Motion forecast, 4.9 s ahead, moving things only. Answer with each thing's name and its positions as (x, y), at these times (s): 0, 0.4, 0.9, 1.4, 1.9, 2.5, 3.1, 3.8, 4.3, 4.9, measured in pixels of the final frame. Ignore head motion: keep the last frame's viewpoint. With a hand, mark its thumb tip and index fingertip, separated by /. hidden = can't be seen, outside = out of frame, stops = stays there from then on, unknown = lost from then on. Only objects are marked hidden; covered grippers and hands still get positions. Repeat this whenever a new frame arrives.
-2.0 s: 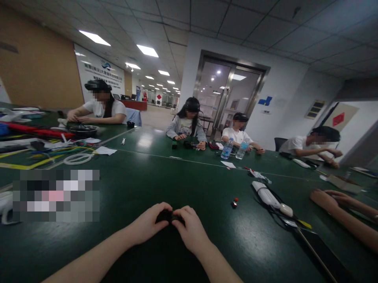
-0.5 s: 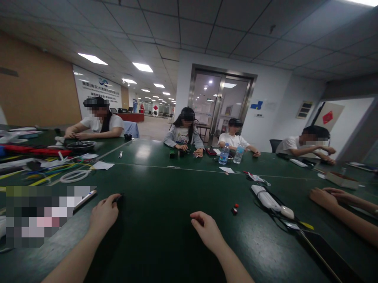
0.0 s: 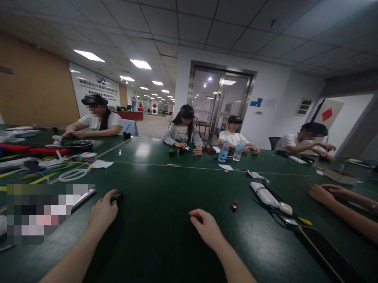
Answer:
small black stapler: (116, 196) (118, 196) (117, 196) (117, 196) (113, 197) (150, 206) (170, 229) stops
left hand: (114, 200)/(116, 192) (114, 200)/(117, 194) (114, 199)/(117, 194) (114, 199)/(117, 194) (113, 198)/(112, 195) (148, 213)/(151, 200) (169, 238)/(175, 216) (166, 238)/(174, 220) stops
right hand: (193, 219)/(189, 214) (193, 219)/(189, 215) (193, 219)/(189, 214) (193, 219)/(189, 215) (193, 219)/(189, 214) (190, 220)/(187, 212) (178, 236)/(176, 229) (208, 200)/(208, 199) (208, 201)/(207, 200) (206, 201)/(205, 201)

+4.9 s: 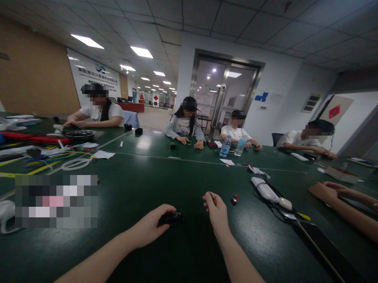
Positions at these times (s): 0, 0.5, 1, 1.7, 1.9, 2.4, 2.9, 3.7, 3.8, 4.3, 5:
small black stapler: (171, 218) (170, 216) (171, 216) (170, 215) (170, 215) (170, 216) (170, 215) (169, 215) (168, 215) (169, 216) (157, 199)
left hand: (168, 227)/(176, 212) (167, 225)/(176, 214) (166, 224)/(174, 209) (167, 224)/(173, 209) (166, 224)/(173, 209) (165, 223)/(173, 208) (165, 222)/(172, 208) (167, 223)/(173, 208) (167, 222)/(173, 208) (167, 221)/(174, 212) (151, 204)/(158, 199)
right hand: (208, 194)/(206, 193) (207, 195)/(204, 193) (206, 195)/(205, 194) (205, 199)/(207, 194) (204, 199)/(206, 195) (205, 198)/(208, 193) (206, 197)/(206, 196) (176, 220)/(173, 214) (176, 220)/(172, 214) (176, 220)/(171, 216) (194, 207)/(190, 203)

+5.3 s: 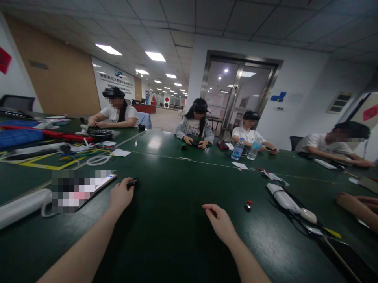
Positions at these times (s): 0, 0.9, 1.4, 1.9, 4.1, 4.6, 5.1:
smartphone with lit screen: (90, 189) (90, 189) (90, 189) (90, 189) hidden hidden (86, 174)

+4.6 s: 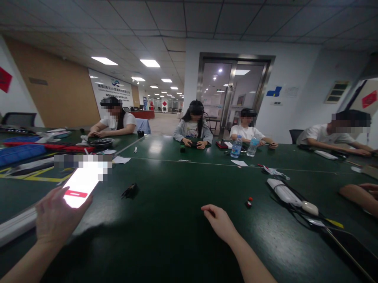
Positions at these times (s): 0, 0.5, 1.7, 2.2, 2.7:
smartphone with lit screen: hidden (84, 183) hidden hidden (90, 199)

